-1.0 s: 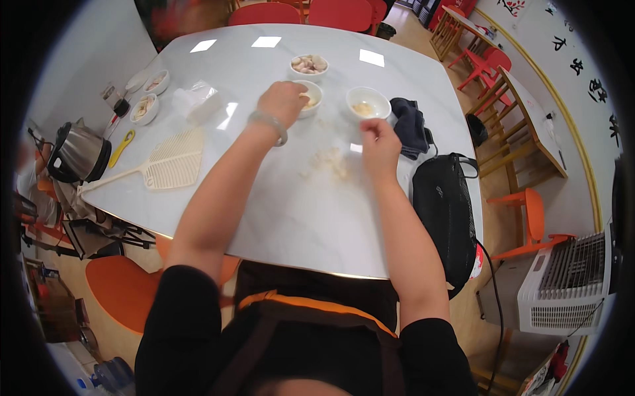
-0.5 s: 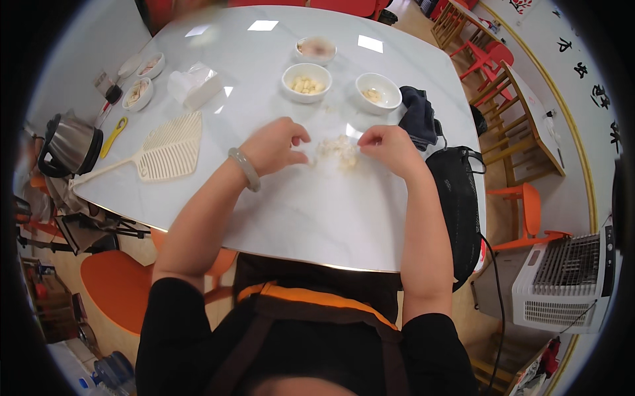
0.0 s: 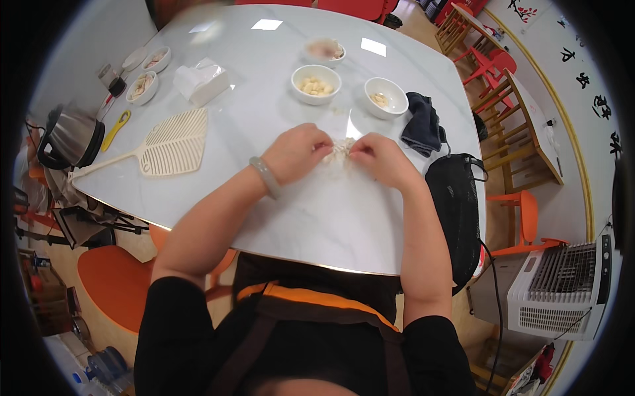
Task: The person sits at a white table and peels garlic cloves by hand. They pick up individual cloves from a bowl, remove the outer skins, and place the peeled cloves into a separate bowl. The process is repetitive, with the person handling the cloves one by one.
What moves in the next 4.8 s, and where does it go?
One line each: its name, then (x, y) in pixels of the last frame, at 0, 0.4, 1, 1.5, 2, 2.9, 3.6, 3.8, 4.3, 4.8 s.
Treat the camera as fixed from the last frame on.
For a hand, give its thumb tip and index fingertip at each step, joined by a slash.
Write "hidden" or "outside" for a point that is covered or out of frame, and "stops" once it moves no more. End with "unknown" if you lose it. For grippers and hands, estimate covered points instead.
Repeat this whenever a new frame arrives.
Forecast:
pale garlic clove: (348, 150) (343, 138) (334, 134) (332, 134) (332, 133) (345, 137) (328, 133) hidden hidden hidden
left hand: (326, 151)/(326, 146) (333, 144)/(338, 130) (332, 136)/(336, 128) (327, 137)/(333, 130) (327, 136)/(336, 128) (338, 142)/(342, 135) (323, 137)/(325, 129) (288, 114)/(285, 111) (287, 131)/(282, 121) (287, 132)/(283, 122)
right hand: (355, 158)/(357, 153) (347, 137)/(341, 132) (342, 140)/(339, 134) (342, 141)/(344, 137) (340, 141)/(345, 135) (355, 138)/(356, 144) (345, 138)/(341, 144) (369, 127)/(366, 122) (380, 92)/(379, 92) (374, 110)/(378, 109)

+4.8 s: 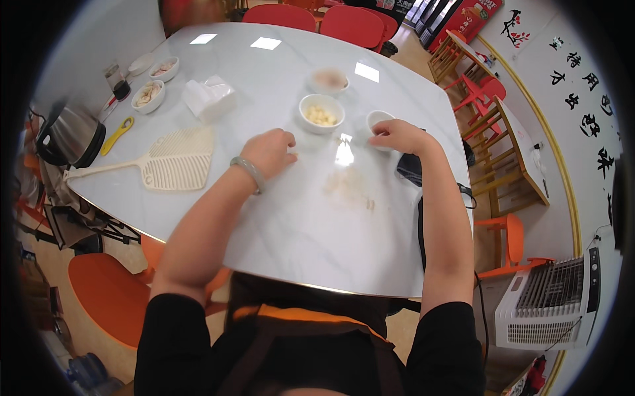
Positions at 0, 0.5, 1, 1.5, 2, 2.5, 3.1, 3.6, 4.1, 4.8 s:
left hand: (290, 157)/(287, 147) (290, 154)/(288, 146) (290, 152)/(289, 151) (290, 153)/(289, 150) (288, 152)/(287, 149) (288, 151)/(286, 149) (330, 169)/(338, 153) (333, 170)/(336, 161) (326, 166)/(331, 158) (327, 169)/(332, 163)
right hand: (374, 141)/(377, 140) (378, 142)/(378, 139) (375, 143)/(375, 141) (377, 149)/(374, 143) (376, 148)/(376, 145) (377, 140)/(372, 140) (345, 157)/(341, 154) (345, 166)/(342, 164) (339, 168)/(339, 166) (339, 171)/(336, 171)

